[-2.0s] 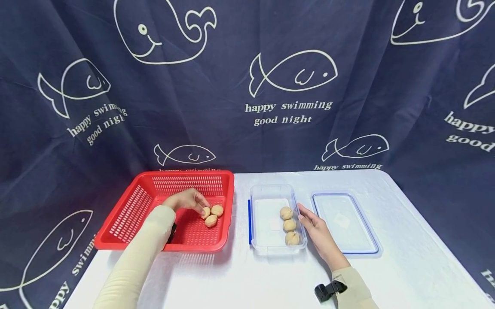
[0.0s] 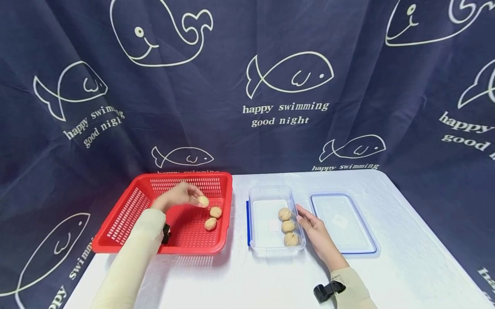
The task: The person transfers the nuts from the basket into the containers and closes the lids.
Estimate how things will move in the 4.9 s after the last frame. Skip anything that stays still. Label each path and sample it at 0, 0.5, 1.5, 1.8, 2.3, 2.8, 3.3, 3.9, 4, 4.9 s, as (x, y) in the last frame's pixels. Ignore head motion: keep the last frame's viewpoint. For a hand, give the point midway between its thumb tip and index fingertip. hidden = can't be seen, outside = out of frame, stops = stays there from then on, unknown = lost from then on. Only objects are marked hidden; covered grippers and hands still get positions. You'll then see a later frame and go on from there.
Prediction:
tan walnut: (203, 202) (207, 188) (248, 163) (264, 163) (278, 177) (283, 189) (284, 200) (283, 203) (282, 203) (279, 203)
left hand: (206, 203) (209, 190) (252, 166) (267, 165) (282, 180) (287, 191) (284, 202) (283, 203) (282, 203) (285, 178)

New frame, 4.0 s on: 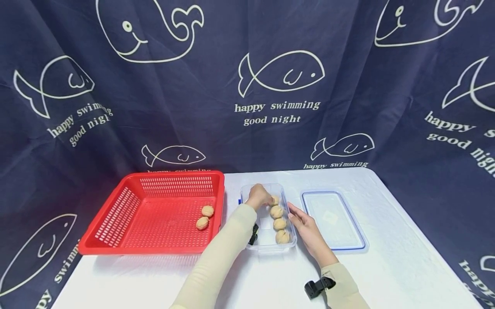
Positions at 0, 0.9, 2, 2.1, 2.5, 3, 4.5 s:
tan walnut: (207, 211) (207, 211) (207, 211) (207, 211) (207, 211) (208, 211) (206, 195)
left hand: (274, 201) (277, 176) (209, 180) (208, 185) (210, 201) (210, 209) (209, 195)

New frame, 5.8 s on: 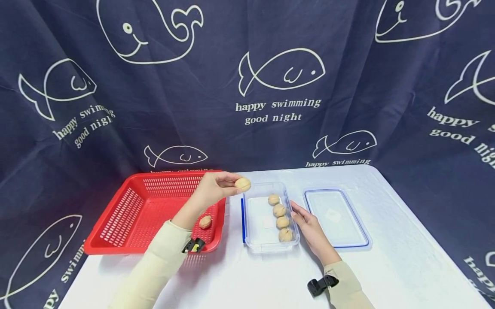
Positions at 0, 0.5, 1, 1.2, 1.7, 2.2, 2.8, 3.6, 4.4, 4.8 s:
tan walnut: (243, 185) (267, 197) (275, 206) (274, 207) (276, 210) (272, 214) stops
left hand: (246, 186) (270, 198) (277, 207) (278, 208) (279, 212) (276, 215) (279, 209) (251, 178) (207, 201) (209, 216)

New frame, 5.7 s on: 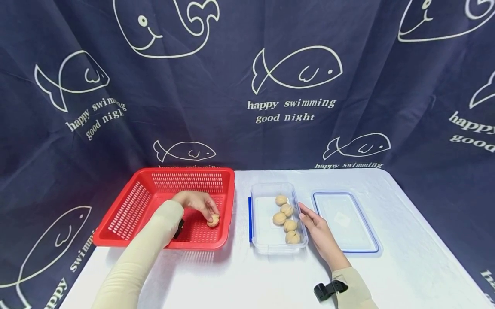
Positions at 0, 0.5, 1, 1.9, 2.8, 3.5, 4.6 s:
tan walnut: (213, 221) (213, 211) (215, 192) (252, 182) (281, 217) (282, 228) (279, 231)
left hand: (219, 220) (218, 212) (219, 193) (256, 182) (286, 216) (286, 228) (287, 215)

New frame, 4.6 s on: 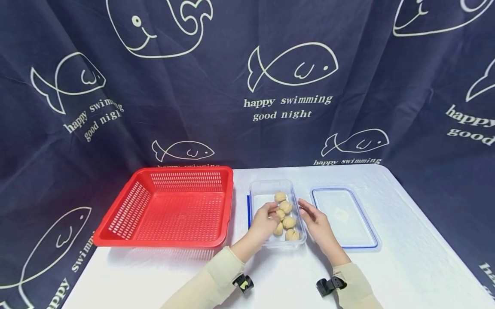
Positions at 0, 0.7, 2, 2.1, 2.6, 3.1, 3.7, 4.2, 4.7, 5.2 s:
clear plastic lid with blue rim: (344, 217) (341, 218) (342, 216) (342, 214) (335, 205) (306, 196) (281, 186) (275, 175) (276, 172) (276, 169)
left hand: (285, 212) (336, 229) (339, 233) (340, 232) (331, 222) (298, 213) (268, 203) (258, 194) (258, 191) (255, 185)
right hand: (306, 206) (354, 206) (373, 218) (373, 215) (365, 206) (335, 198) (310, 188) (308, 176) (312, 170) (315, 169)

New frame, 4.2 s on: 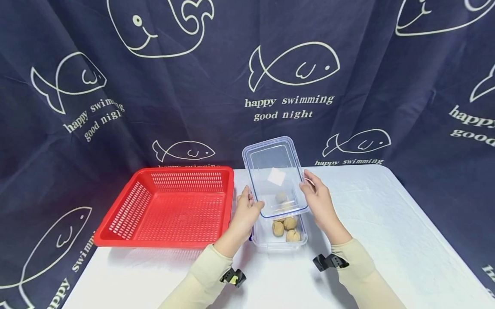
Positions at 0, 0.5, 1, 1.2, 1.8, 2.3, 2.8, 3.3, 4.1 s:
clear plastic lid with blue rim: (276, 176) (277, 172) (277, 170) (276, 174) (280, 194) (279, 204) (278, 209) stops
left hand: (258, 195) (259, 192) (256, 186) (253, 185) (257, 191) (259, 201) (259, 205) (256, 208) (257, 212)
right hand: (309, 177) (313, 170) (317, 170) (317, 172) (308, 180) (302, 192) (300, 199) (301, 202) (303, 208)

